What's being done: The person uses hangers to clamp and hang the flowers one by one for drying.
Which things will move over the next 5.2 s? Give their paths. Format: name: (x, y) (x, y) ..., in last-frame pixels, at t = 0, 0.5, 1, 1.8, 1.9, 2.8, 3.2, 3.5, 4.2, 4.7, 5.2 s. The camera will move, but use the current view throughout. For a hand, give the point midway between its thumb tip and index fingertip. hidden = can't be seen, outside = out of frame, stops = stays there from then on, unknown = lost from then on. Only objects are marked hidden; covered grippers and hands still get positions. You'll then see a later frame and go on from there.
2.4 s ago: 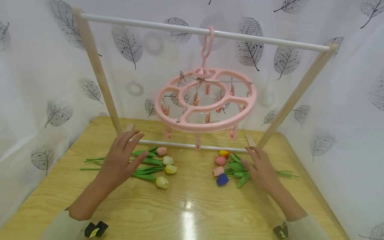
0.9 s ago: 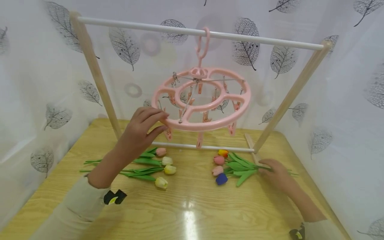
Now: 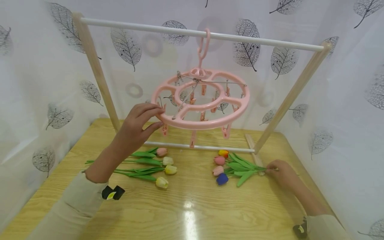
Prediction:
blue tulip: (250, 173) (250, 172) (247, 171) (221, 173) (216, 175) (202, 168) (202, 169) (201, 170) (203, 163) (205, 169) (206, 165)
left hand: (162, 119) (162, 118) (160, 119) (171, 145) (177, 152) (204, 167) (204, 169) (203, 169) (201, 163) (204, 167) (203, 166)
right hand: (266, 172) (271, 170) (269, 169) (241, 167) (236, 167) (215, 163) (213, 163) (211, 161) (227, 149) (224, 153) (227, 147)

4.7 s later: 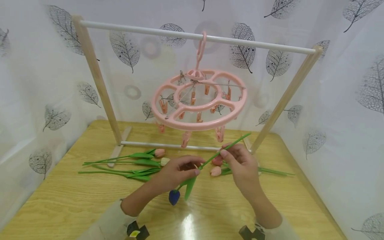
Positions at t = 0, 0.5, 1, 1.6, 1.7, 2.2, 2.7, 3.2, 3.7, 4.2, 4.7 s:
blue tulip: (203, 165) (204, 161) (204, 157) (199, 154) (198, 153) (194, 147) (194, 140) (196, 145) (196, 146) (197, 145) (198, 144)
left hand: (202, 166) (201, 165) (199, 162) (197, 160) (196, 159) (193, 153) (193, 147) (197, 148) stops
right hand: (222, 152) (225, 147) (221, 126) (224, 130) (224, 130) (221, 131) (216, 135) (215, 138) (213, 139) (210, 137) (209, 136)

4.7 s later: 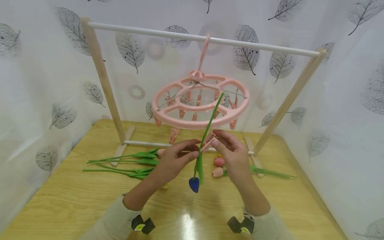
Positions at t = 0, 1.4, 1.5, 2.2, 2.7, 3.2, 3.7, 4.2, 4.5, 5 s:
blue tulip: (203, 142) (178, 141) stops
orange-yellow tulip: (229, 155) (229, 155) (229, 155) (229, 155) (229, 155) (229, 155) (229, 155) (241, 165) (241, 164) (245, 163)
left hand: (199, 147) (176, 131) (176, 129) (179, 124) (175, 122) (172, 120) (173, 122) stops
right hand: (213, 136) (222, 134) (223, 136) (254, 157) (262, 164) (266, 172) (266, 172) (266, 174) (267, 173) (268, 168)

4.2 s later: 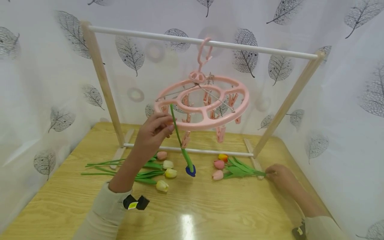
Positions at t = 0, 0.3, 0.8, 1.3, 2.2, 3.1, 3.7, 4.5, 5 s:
orange-yellow tulip: (243, 166) (243, 165) (246, 164) (246, 158) (234, 170) (205, 168) (204, 166) (203, 164) (204, 163)
left hand: (174, 125) (174, 125) (174, 125) (174, 124) (178, 145) (203, 166) (204, 168) (202, 165) (204, 163)
right hand: (266, 176) (267, 175) (268, 170) (269, 165) (257, 170) (212, 166) (209, 164) (221, 153) (236, 128)

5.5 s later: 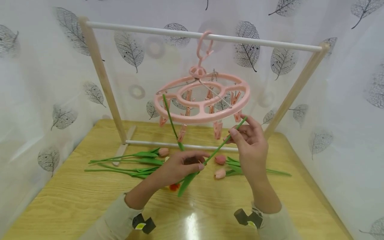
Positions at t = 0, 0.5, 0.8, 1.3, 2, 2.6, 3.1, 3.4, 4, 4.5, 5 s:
orange-yellow tulip: (206, 161) (207, 163) (207, 163) (203, 153) (203, 152) (201, 148) (198, 139) (198, 134) (205, 134) stops
left hand: (207, 161) (208, 163) (208, 163) (202, 155) (202, 154) (200, 151) (195, 145) (196, 140) (202, 140) stops
right hand: (236, 123) (238, 122) (238, 122) (229, 124) (220, 126) (224, 123) (221, 126) (221, 127) (221, 131) (218, 132) (216, 131)

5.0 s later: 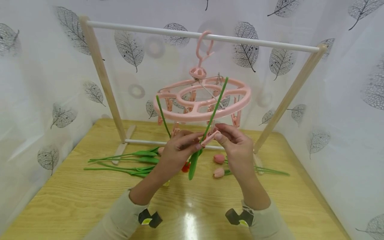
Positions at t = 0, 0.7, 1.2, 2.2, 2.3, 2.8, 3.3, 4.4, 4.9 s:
deep pink tulip: (227, 161) (227, 161) (227, 161) (227, 161) (227, 161) (227, 161) (227, 161) (240, 167) (241, 167)
left hand: (203, 141) (200, 137) (194, 135) (190, 123) (191, 122) (190, 120) (184, 119) (176, 114) (176, 114)
right hand: (215, 130) (214, 127) (214, 126) (225, 126) (227, 128) (242, 142) (256, 159) (261, 170) (264, 171)

